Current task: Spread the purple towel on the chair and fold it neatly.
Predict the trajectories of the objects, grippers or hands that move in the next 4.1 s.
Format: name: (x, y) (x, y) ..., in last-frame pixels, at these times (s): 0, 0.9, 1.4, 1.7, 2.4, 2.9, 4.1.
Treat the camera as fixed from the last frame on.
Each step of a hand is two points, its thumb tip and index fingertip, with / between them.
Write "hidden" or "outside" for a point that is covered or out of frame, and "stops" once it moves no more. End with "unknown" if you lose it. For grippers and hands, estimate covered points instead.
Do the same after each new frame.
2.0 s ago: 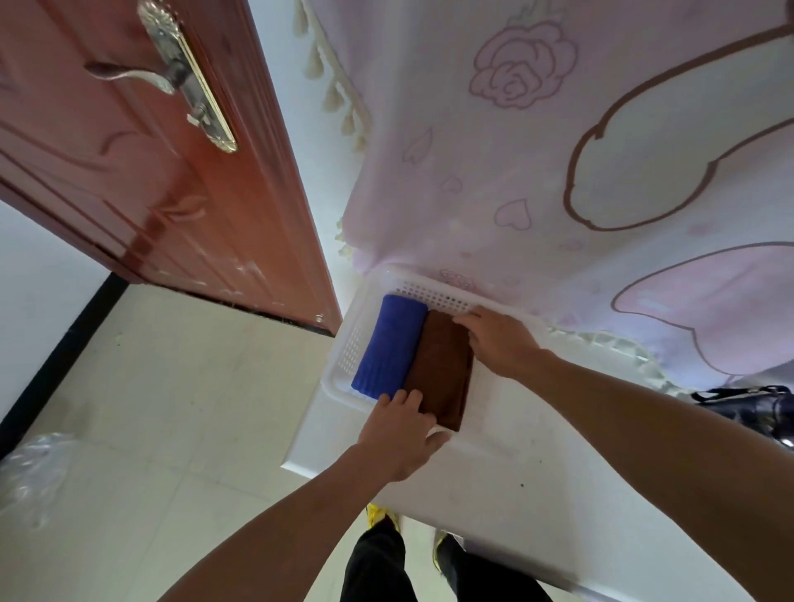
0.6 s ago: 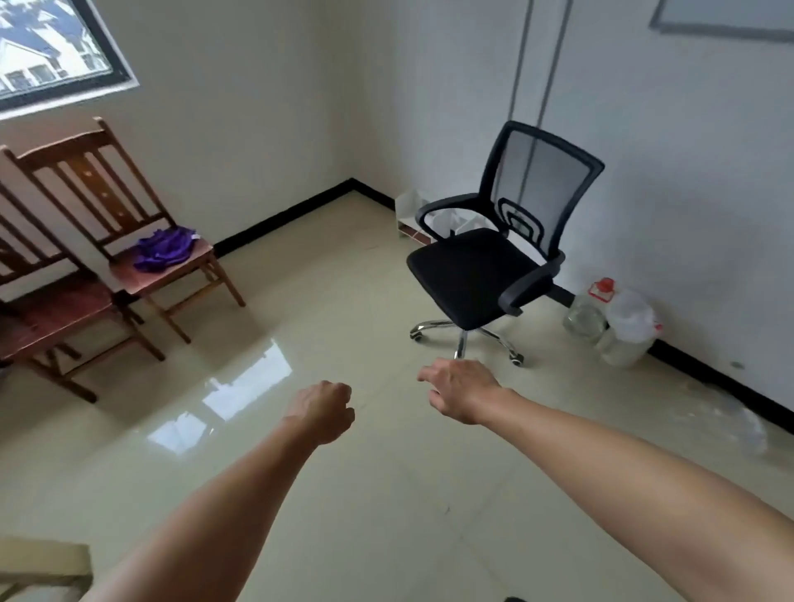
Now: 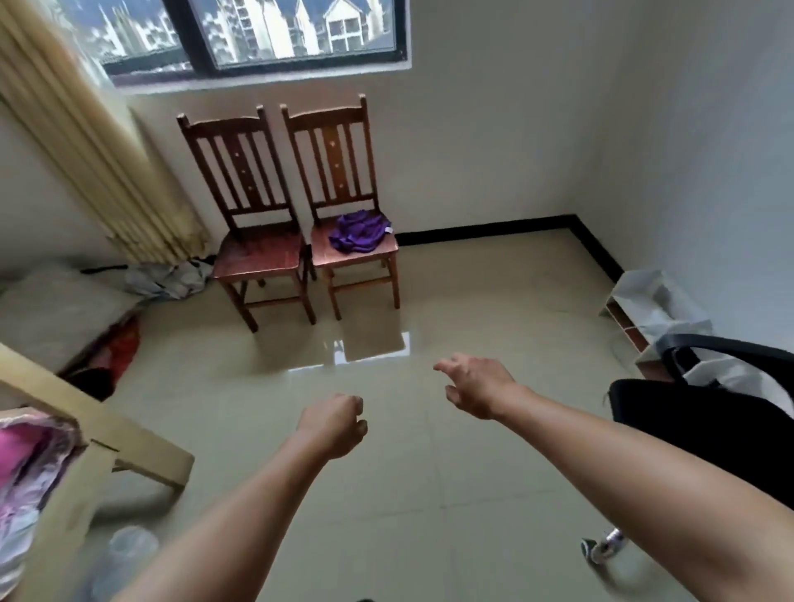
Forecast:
purple towel: (360, 231) (360, 231) (360, 231) (360, 231) (355, 229) (342, 226) (350, 241)
left hand: (362, 416)/(356, 410) (307, 221)/(304, 225) (308, 195)/(306, 200) (302, 203)/(301, 209) (325, 230)/(327, 232) (305, 238)/(309, 240) (339, 233)/(335, 233)
right hand: (445, 382)/(433, 363) (356, 208)/(353, 206) (347, 180)/(344, 181) (341, 195)/(341, 196) (342, 227)/(348, 229) (350, 192)/(349, 193) (356, 226)/(355, 222)

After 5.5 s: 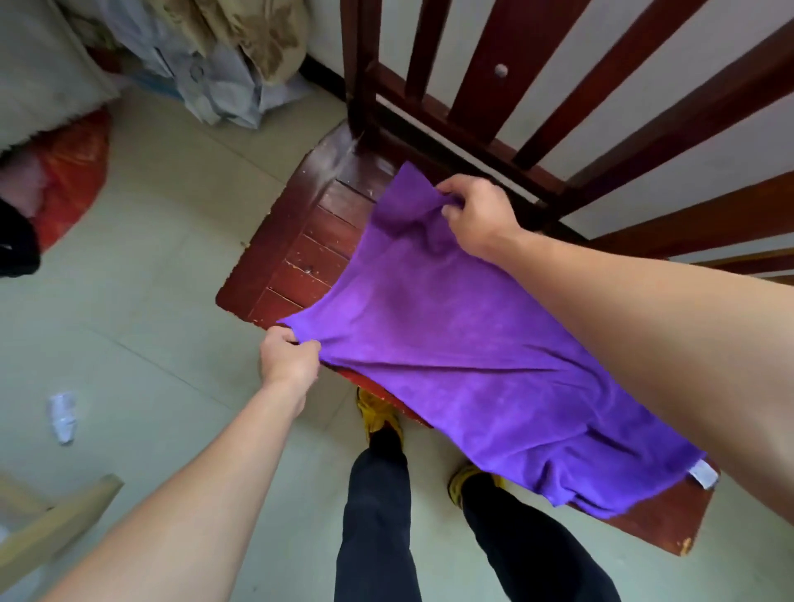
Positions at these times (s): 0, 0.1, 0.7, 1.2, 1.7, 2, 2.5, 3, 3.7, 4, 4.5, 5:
purple towel: (490, 354) (476, 349) (449, 338) (447, 311) (461, 309) (481, 324) (526, 345) (523, 344) (527, 355) (561, 388) (639, 429) (544, 402)
left hand: (308, 347)/(302, 338) (294, 331)/(279, 317) (288, 284)/(283, 288) (355, 311)/(354, 296) (503, 385)/(500, 373) (592, 502)/(580, 472) (619, 465)/(614, 452) (587, 478)/(585, 494) (640, 502)/(639, 517) (662, 530)/(662, 545) (665, 570)/(658, 565) (546, 498)/(517, 498)
right hand: (453, 209)/(438, 192) (457, 216)/(453, 185) (408, 197)/(410, 190) (467, 296)/(464, 280) (662, 402)/(676, 396) (655, 423)/(672, 437) (704, 383)/(716, 393) (659, 462)/(684, 477) (700, 363)/(712, 361) (748, 383)/(752, 379) outside (712, 278)/(683, 270)

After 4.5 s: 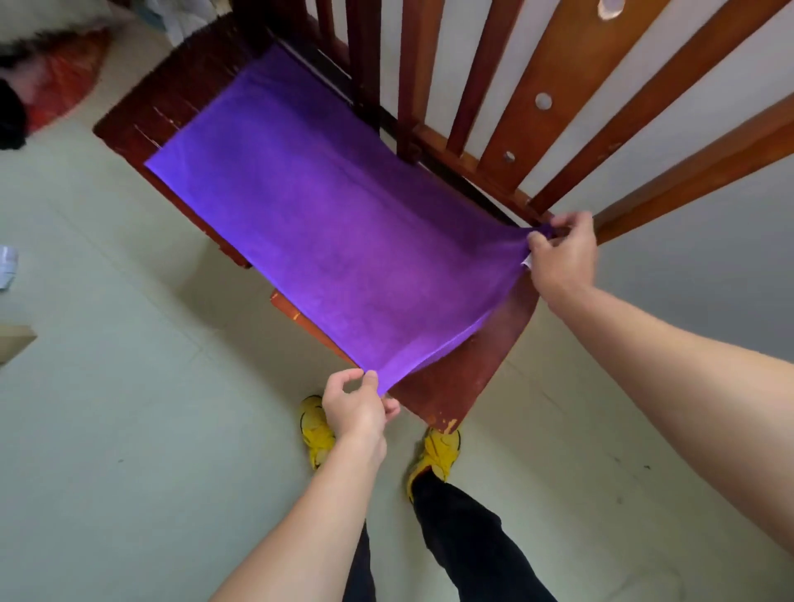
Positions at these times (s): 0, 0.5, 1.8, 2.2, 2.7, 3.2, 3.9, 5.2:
purple towel: (341, 223) (234, 156) (232, 135) (235, 124) (231, 120) (189, 108) (230, 127) (224, 125)
left hand: (367, 377)/(364, 374) (219, 233)/(205, 238) (147, 159)/(129, 160) (156, 147)/(150, 150) (145, 141)/(132, 133) (93, 116)/(93, 102) (181, 138)/(185, 120) (142, 176)/(130, 181)
right hand: (537, 234)/(551, 223) (376, 70)/(370, 73) (258, 49)/(263, 49) (263, 46)/(269, 43) (258, 41)/(267, 36) (209, 17)/outside (343, 120)/(365, 124) (224, 248)/(232, 252)

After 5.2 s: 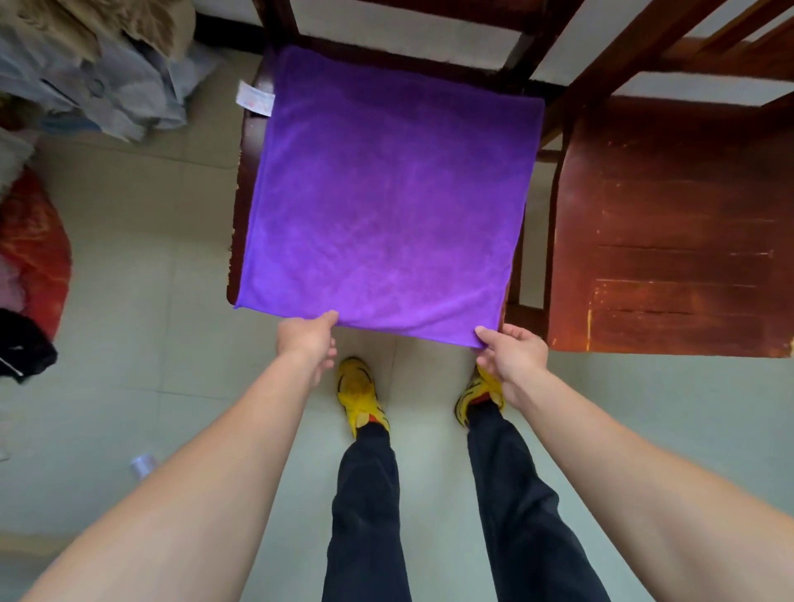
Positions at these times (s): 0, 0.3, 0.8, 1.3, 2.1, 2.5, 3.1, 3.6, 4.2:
purple towel: (391, 199) (398, 212) (404, 227) (401, 188) (412, 175) (407, 183) (407, 205) (416, 182) (349, 173)
left hand: (336, 315)/(331, 329) (346, 309)/(342, 317) (271, 298)/(267, 298) (236, 179)/(204, 159) (349, 147)/(356, 140) (326, 201)/(331, 197) (402, 238)/(417, 182) (363, 188)/(357, 158) (186, 197)/(191, 196)
right hand: (476, 331)/(491, 330) (489, 354)/(490, 363) (515, 353)/(515, 356) (551, 264)/(549, 265) (487, 190)/(482, 182) (490, 253)/(518, 255) (506, 220)/(521, 232) (499, 173)/(518, 164) (289, 167)/(317, 147)

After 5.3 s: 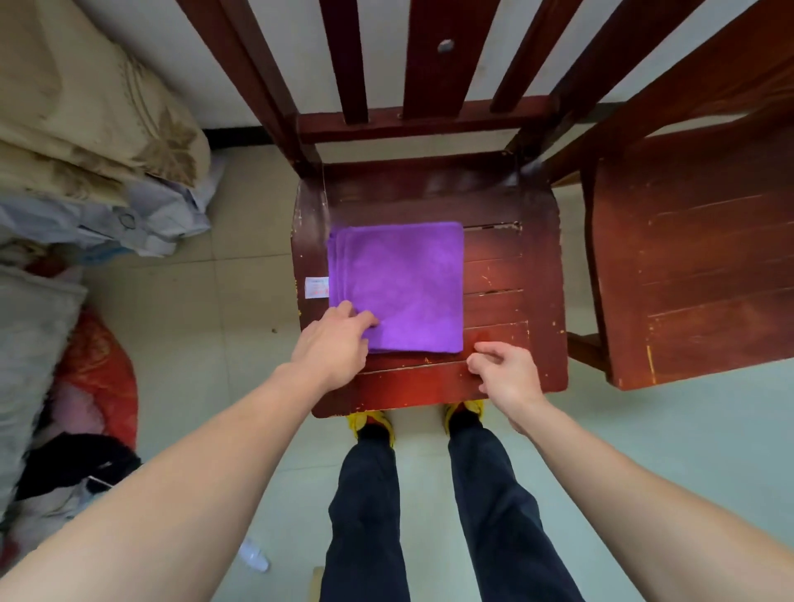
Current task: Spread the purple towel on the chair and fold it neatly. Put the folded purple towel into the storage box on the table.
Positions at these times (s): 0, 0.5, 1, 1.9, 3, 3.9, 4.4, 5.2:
purple towel: (398, 287) (404, 283) (413, 300) (423, 303) outside outside outside outside
left hand: (364, 336)/(374, 320) (392, 334)/(407, 256) (396, 246)/(390, 236) (378, 304)/(386, 282) outside/(535, 564) outside outside outside
right hand: (472, 360)/(470, 352) (437, 330)/(454, 323) (464, 347)/(458, 326) (443, 338)/(445, 325) outside outside outside outside

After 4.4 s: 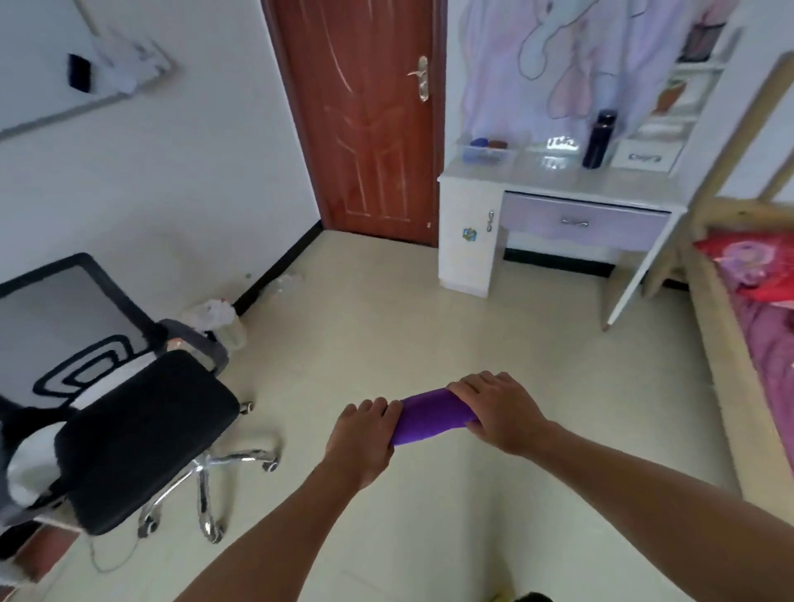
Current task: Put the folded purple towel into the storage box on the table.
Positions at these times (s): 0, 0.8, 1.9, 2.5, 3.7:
purple towel: (431, 415) (504, 213) (500, 127) (514, 139) (511, 141)
left hand: (389, 436)/(396, 404) (478, 216)/(484, 208) (491, 134)/(489, 130) (513, 141)/(505, 149) (507, 142)/(503, 151)
right hand: (472, 422)/(460, 396) (523, 216)/(520, 204) (512, 117)/(514, 112) (522, 125)/(519, 127) (518, 137)/(509, 135)

